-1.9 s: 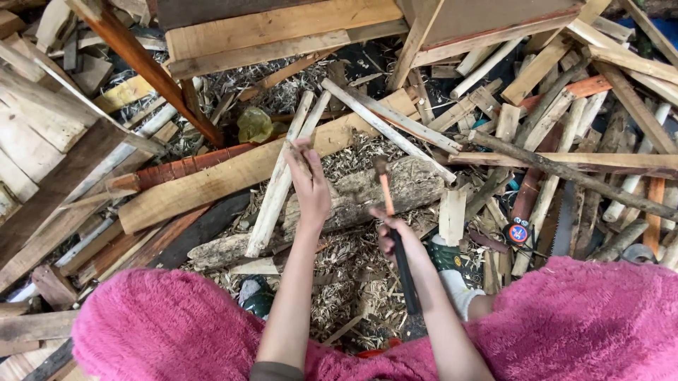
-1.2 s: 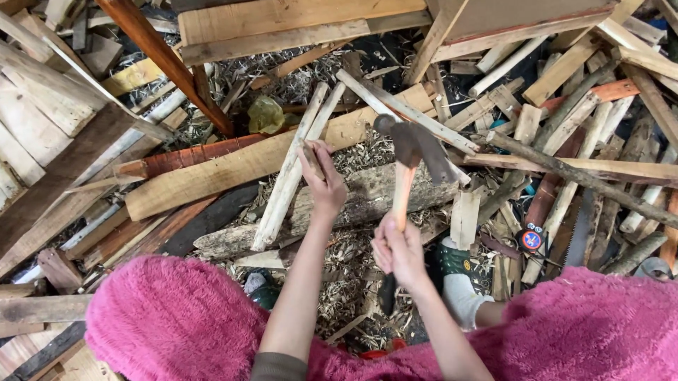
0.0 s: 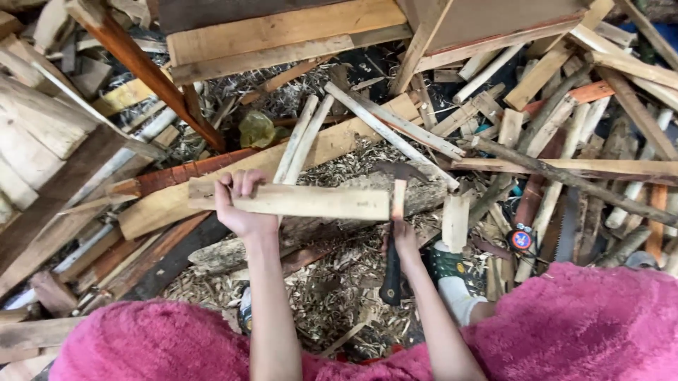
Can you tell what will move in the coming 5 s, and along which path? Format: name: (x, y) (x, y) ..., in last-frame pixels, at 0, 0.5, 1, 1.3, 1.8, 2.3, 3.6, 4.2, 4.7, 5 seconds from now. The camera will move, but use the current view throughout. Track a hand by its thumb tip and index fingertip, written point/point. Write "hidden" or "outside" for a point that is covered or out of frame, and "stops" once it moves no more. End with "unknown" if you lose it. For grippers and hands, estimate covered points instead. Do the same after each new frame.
short pale wooden plank: (288, 200) (309, 208) (305, 211) (304, 209) (304, 205) (283, 200) (300, 192) (299, 193) (299, 194) (293, 191)
claw hammer with orange and black handle: (395, 233) (387, 226) (387, 226) (387, 226) (387, 226) (387, 226) (382, 262) (375, 247) (373, 245) (375, 251)
left hand: (215, 179)/(224, 184) (249, 178)/(254, 181) (260, 173)/(263, 180) (264, 168)/(268, 176) (275, 157)/(279, 171) (234, 173)/(246, 177) (282, 173)/(305, 176) (292, 179)/(309, 188) (287, 179)/(304, 185) (277, 176)/(295, 183)
right hand: (398, 218)/(386, 234) (385, 223)/(373, 210) (367, 231)/(363, 234) (365, 235)/(362, 239) (361, 240)/(368, 245) (391, 208)/(390, 207) (373, 215)/(372, 232) (365, 197)/(360, 212) (359, 194)/(356, 207) (357, 203)/(356, 219)

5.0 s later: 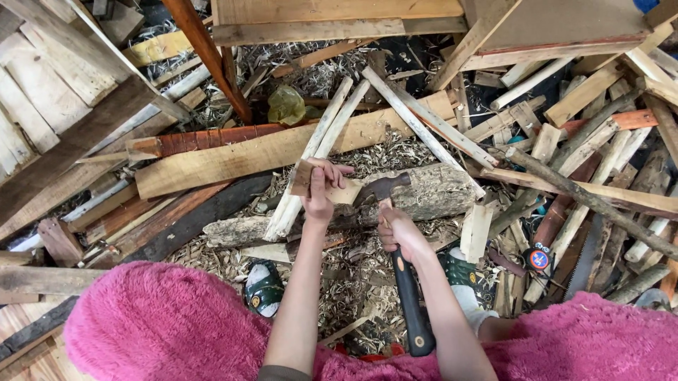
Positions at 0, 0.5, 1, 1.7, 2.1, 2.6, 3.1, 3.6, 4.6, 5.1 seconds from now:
short pale wooden plank: (329, 185) (310, 185) (308, 176) (329, 156) (363, 155) (393, 155) (378, 159) (380, 157) (350, 167) (368, 185)
claw hammer with orange and black handle: (398, 254) (397, 259) (390, 250) (377, 251) (404, 261) (434, 261) (414, 264) (411, 265) (449, 258) (432, 256)
left hand: (315, 168)/(331, 177) (279, 160)/(299, 171) (272, 148)/(290, 163) (307, 115)/(323, 135) (359, 110)/(365, 119) (377, 107)/(373, 115) (359, 96)/(339, 105) (359, 100)/(355, 106) (320, 122)/(333, 140) (342, 143)/(352, 165)
right hand: (384, 203)/(381, 219) (368, 224)/(379, 228) (374, 231)/(381, 231) (368, 221)/(376, 227) (393, 258)/(399, 264) (425, 250)/(432, 252) (406, 256)/(415, 253) (405, 258)/(412, 252) (449, 235)/(457, 241) (424, 238)/(428, 235)

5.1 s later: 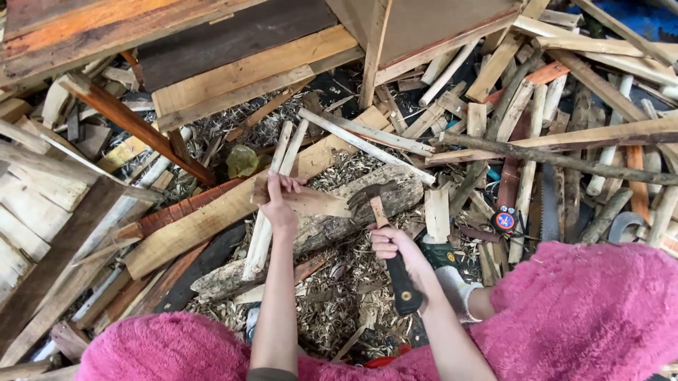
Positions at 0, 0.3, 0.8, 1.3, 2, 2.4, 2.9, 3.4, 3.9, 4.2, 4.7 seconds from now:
short pale wooden plank: (303, 199) (304, 200) (296, 201) (289, 207) (295, 196) (364, 218) (264, 211) (226, 222) (282, 224) (277, 232) (283, 211)
claw hammer with orange and black handle: (389, 246) (390, 250) (392, 246) (383, 246) (368, 258) (360, 265) (368, 254) (384, 267) (391, 256) (385, 257) (352, 288)
left hand: (268, 171)/(284, 187) (269, 174)/(287, 189) (246, 180)/(264, 191) (237, 188)/(254, 200) (285, 169)/(299, 185) (397, 227)/(401, 225) (183, 196)/(202, 202) (150, 214)/(173, 215) (222, 183)/(239, 193) (184, 196)/(229, 180) (229, 181)/(242, 171)
right hand: (375, 232)/(378, 228) (371, 241)/(374, 236) (380, 229)/(377, 225) (370, 230)/(367, 225) (349, 247)/(352, 241) (358, 240)/(356, 238) (351, 240)/(353, 240) (371, 254)/(367, 255) (379, 239)/(379, 233) (373, 238)/(367, 236) (334, 271)/(344, 289)

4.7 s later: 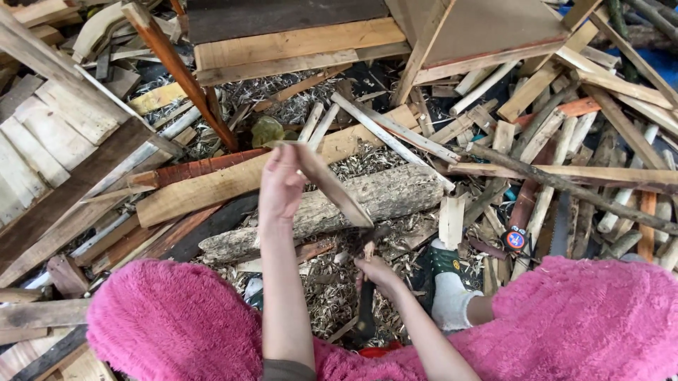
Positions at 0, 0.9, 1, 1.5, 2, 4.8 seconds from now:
short pale wooden plank: (326, 185) (332, 222) (332, 226) (338, 211) (368, 191) (353, 214)
claw hammer with orange and black handle: (368, 275) (348, 285) stops
left hand: (284, 146)/(294, 139) (311, 152)/(324, 146) (318, 152)/(332, 147) (305, 151)/(356, 156) (379, 206)/(400, 189) (369, 230)/(354, 201)
right hand: (350, 257)/(356, 276) (342, 266)/(336, 259) (334, 277)/(329, 269) (339, 257)/(341, 251) (342, 236)/(343, 231) unknown

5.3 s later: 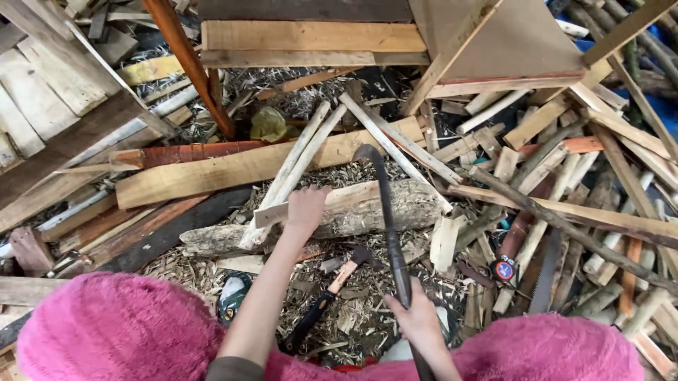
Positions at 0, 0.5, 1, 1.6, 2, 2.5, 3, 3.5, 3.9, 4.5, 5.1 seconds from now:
short pale wooden plank: (320, 202) (320, 193) (315, 189) (330, 188) (323, 205) (332, 195) (341, 174) (349, 164) (329, 186) (314, 215) (308, 212)
long dark hooked machete: (397, 259) (396, 263) (394, 265) (395, 264) (402, 251) (392, 263) (385, 263) (385, 256) (383, 262) (390, 274) (387, 275)
left hand: (317, 200)/(322, 190) (319, 206)/(312, 195) (296, 183)/(301, 187) (323, 186)/(314, 180) (319, 207)/(311, 202) (330, 194)/(328, 186) (350, 169)/(338, 166) (360, 161)/(351, 178) (328, 177)/(330, 175) (309, 219)/(310, 207) (303, 217)/(300, 204)
right hand: (391, 298)/(404, 279) (390, 297)/(405, 290) (391, 297)/(407, 285) (381, 268)/(382, 260) (391, 270)/(398, 253) (383, 277)/(394, 267) (370, 268)/(383, 262) (372, 272)/(389, 259) (383, 293)/(390, 257) (385, 303)/(399, 257) (385, 302)/(393, 261)

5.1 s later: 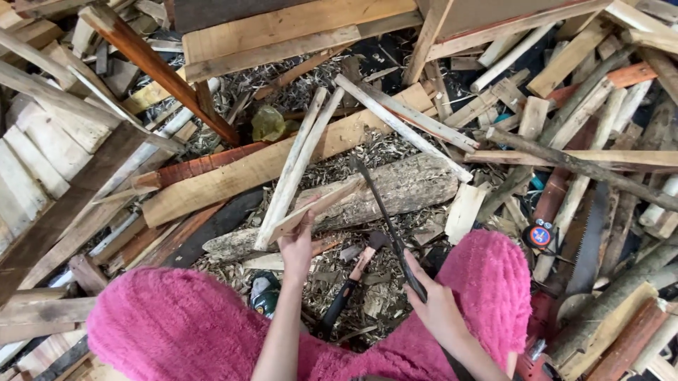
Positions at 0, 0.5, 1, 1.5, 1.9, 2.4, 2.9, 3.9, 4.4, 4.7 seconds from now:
long dark hooked machete: (406, 262) (414, 230) (432, 217) (405, 252) (401, 254) (421, 219) (408, 247) (459, 194) (405, 250) (437, 208)
left hand: (313, 213)/(310, 200) (310, 213)/(307, 206) (317, 207)/(317, 204) (323, 211)/(323, 200) (329, 213)/(329, 197) (322, 215)/(322, 202) (319, 211)/(318, 204) (311, 204)/(312, 199) (312, 201)/(311, 193) (316, 201)/(315, 191)
right hand: (406, 289)/(410, 247) (412, 268)/(421, 226) (422, 257)/(434, 249) (401, 271)/(410, 264) (401, 275)/(413, 266) (410, 247)/(425, 246) (402, 262)/(407, 261) (432, 235)/(450, 236) (402, 264)/(404, 273) (421, 242)/(436, 244)

